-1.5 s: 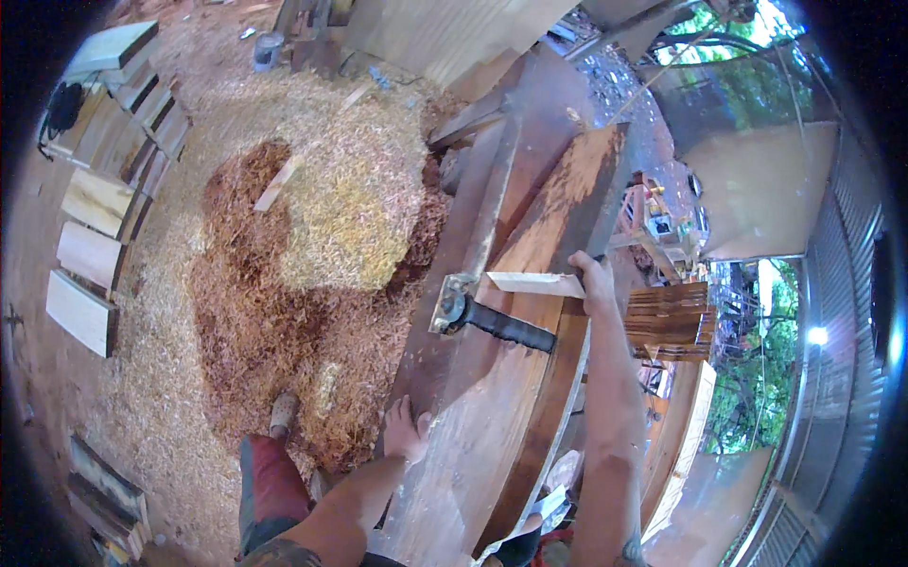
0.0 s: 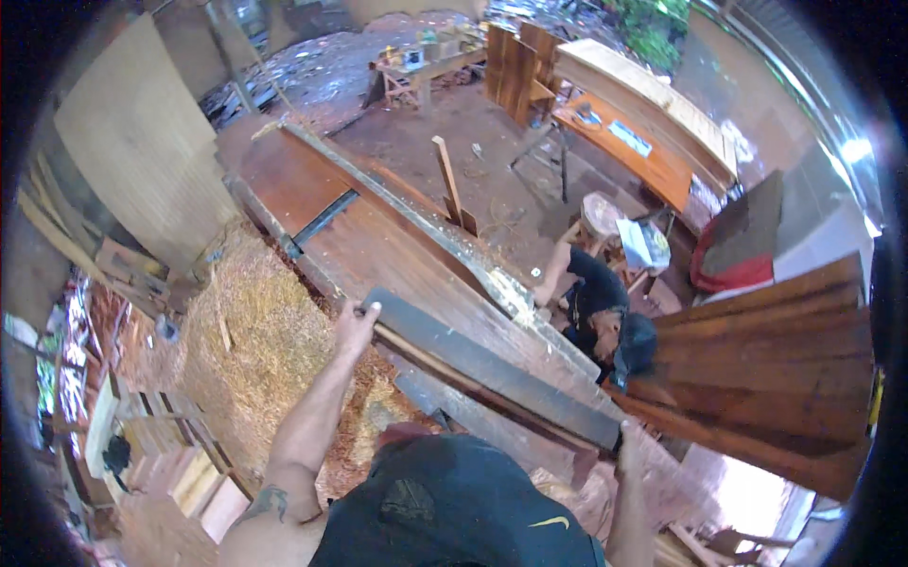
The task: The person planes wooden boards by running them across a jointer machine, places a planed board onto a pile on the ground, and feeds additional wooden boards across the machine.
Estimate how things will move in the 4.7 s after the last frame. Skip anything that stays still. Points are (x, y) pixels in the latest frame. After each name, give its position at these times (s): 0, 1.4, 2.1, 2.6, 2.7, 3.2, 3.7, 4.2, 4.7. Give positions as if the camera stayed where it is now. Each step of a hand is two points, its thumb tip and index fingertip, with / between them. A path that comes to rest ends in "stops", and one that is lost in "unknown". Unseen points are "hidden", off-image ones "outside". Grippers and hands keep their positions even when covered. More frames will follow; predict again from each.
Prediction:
thick dark wooden board with one planed face: (494, 374) (497, 365) (446, 327) (412, 284) (405, 277) (388, 275) (380, 253) (369, 241) (356, 226)
left hand: (378, 301)/(366, 307) (416, 326)/(397, 303) (451, 298)/(422, 273) (412, 263)/(387, 240) (404, 256)/(379, 235) unknown
right hand: (632, 416)/(615, 415) (561, 459)/(565, 461) (532, 406)/(536, 413) (495, 372)/(503, 382) (488, 365)/(497, 373) (467, 352)/(477, 357) (422, 347)/(425, 317) (399, 324)/(404, 293) (374, 298)/(381, 266)

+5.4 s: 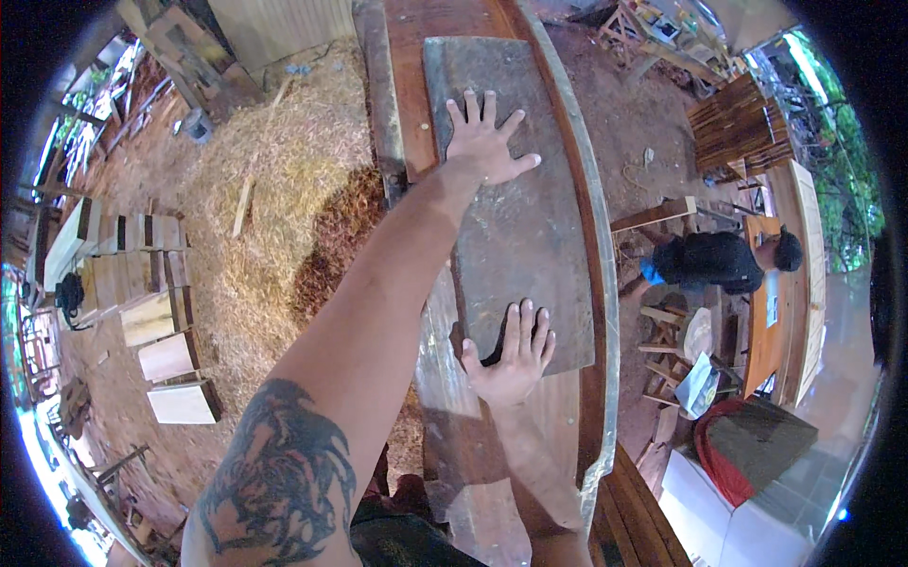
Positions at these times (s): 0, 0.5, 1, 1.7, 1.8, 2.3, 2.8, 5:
thick dark wooden board with one planed face: (514, 203) (500, 161) (486, 130) (472, 96) (471, 92) (470, 73) (456, 51) hidden
left hand: (537, 156)/(518, 106) (422, 118)/(401, 91) (421, 339)/(410, 328) (422, 341)/(411, 329) (421, 341)/(411, 330) (420, 341)/(410, 331) (426, 342)/(411, 331) (472, 318)/(472, 313)
right hand: (473, 337)/(517, 300) (468, 295)/(512, 257) (467, 249)/(507, 215) (461, 179)/(502, 149) (459, 172)/(501, 142) (456, 146)/(497, 119) (447, 104)/(490, 80) unknown

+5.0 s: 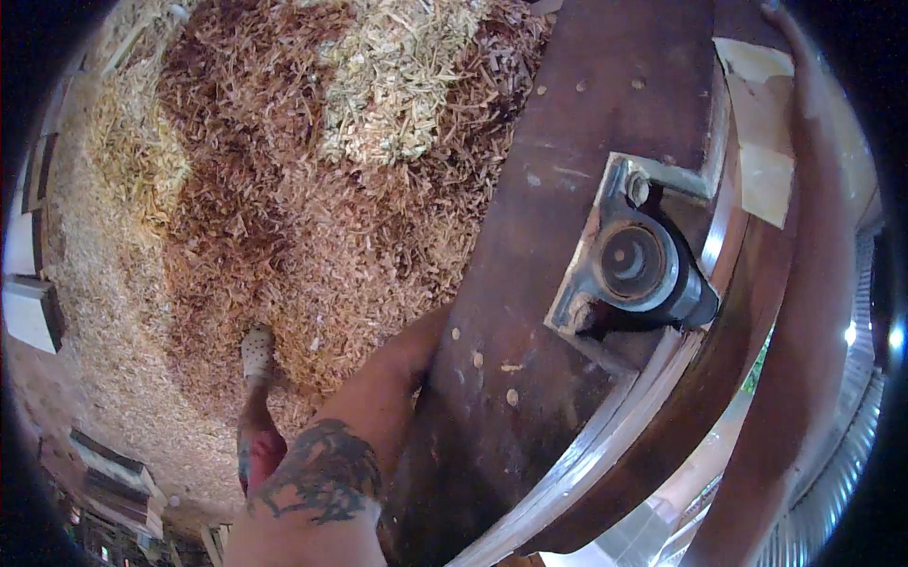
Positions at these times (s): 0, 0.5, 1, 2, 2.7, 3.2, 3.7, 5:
thick dark wooden board with one planed face: hidden (751, 77) (767, 34) hidden hidden hidden outside outside
left hand: (437, 327)/(436, 316) (283, 368)/(280, 350) (137, 373)/(134, 362) (284, 502)/(271, 476) (279, 516)/(255, 483) (260, 479)/(235, 443) outside outside/(471, 566)

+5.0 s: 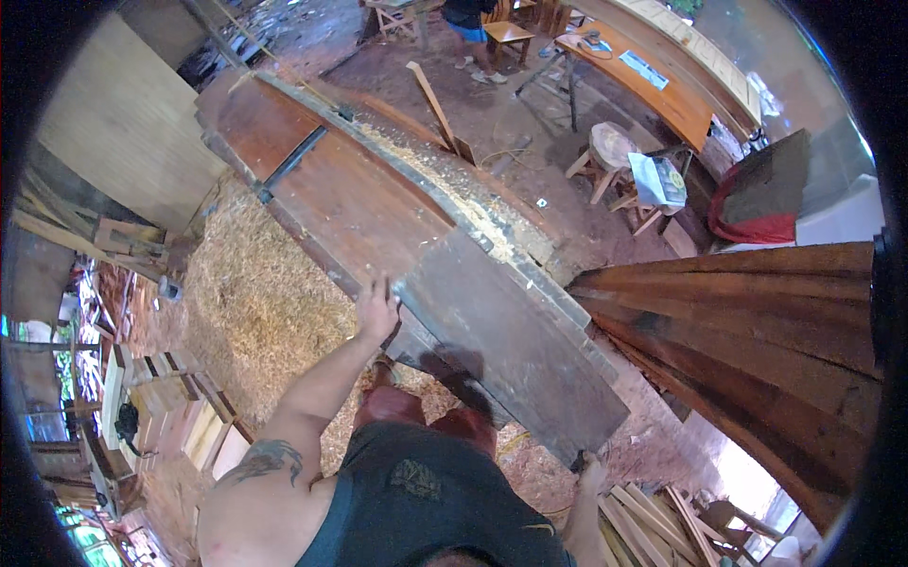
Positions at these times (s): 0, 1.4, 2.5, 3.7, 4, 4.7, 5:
thick dark wooden board with one planed face: (508, 340) (374, 215) (340, 182) (305, 153) (299, 148) (277, 134) (269, 130)
right hand: (589, 450)/(588, 451) (440, 309)/(435, 281) (385, 257)/(385, 228) (331, 200)/(333, 178) (320, 189)/(323, 168) (297, 170)/(300, 152) (289, 163)/(291, 145)

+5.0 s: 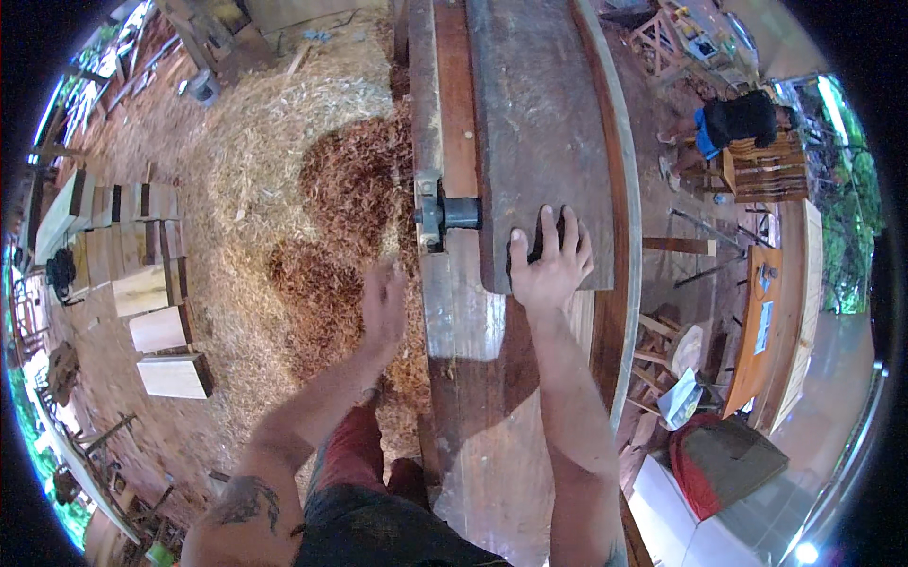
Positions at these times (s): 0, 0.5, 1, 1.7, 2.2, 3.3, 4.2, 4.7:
thick dark wooden board with one planed face: (543, 128) (531, 99) (530, 87) (482, 39) (459, 31) (540, 23) (474, 442) (528, 557)
left hand: (397, 266)/(392, 256) (436, 351)/(421, 332) (439, 350)/(423, 331) (450, 348)/(429, 331) (454, 348)/(432, 330) (457, 344)/(433, 326) (321, 432)/(278, 395) (410, 538)/(427, 521)
right hand: (519, 228)/(549, 203) (519, 188)/(546, 165) (519, 160)/(545, 139) (439, 75)/(486, 56) (387, 86)/(401, 51) (562, 75)/(606, 66) (529, 559)/(555, 539) (586, 558)/(609, 564)

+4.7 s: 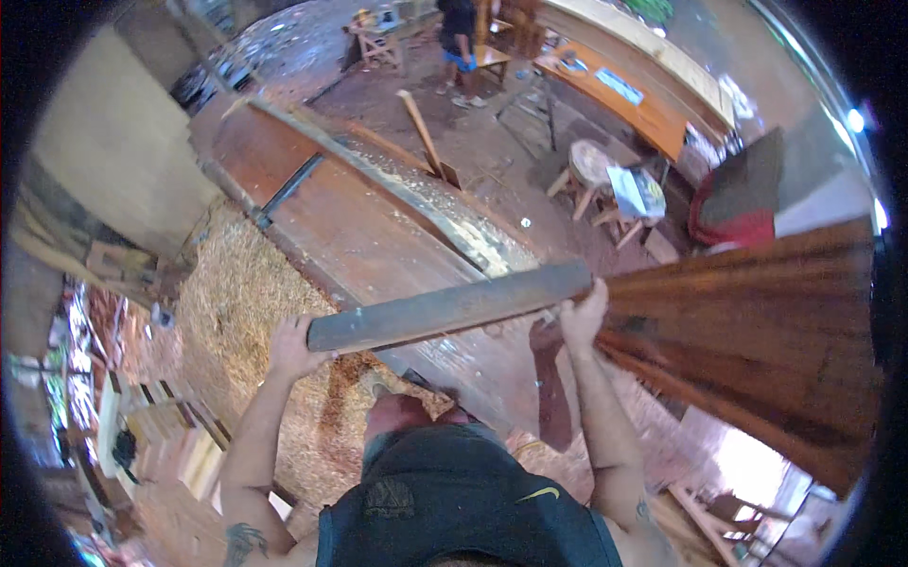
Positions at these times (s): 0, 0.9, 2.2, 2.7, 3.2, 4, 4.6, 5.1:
thick dark wooden board with one planed face: (451, 309) (444, 320) (504, 432) (535, 414) (521, 340) (493, 280) (481, 264) (482, 268)
left hand: (332, 352)/(312, 311) (338, 370)/(322, 332) (318, 467)/(318, 469) (327, 426)/(317, 418) (500, 351)/(484, 344) (493, 272)/(478, 280) (458, 247)/(455, 257) (455, 251)/(453, 263)
right hand: (567, 289)/(598, 269) (461, 431)/(464, 427) (495, 506)/(533, 476) (554, 504)/(584, 469) (577, 416)/(587, 363) (589, 377)/(599, 337) (570, 360)/(584, 317) (574, 357)/(589, 319)

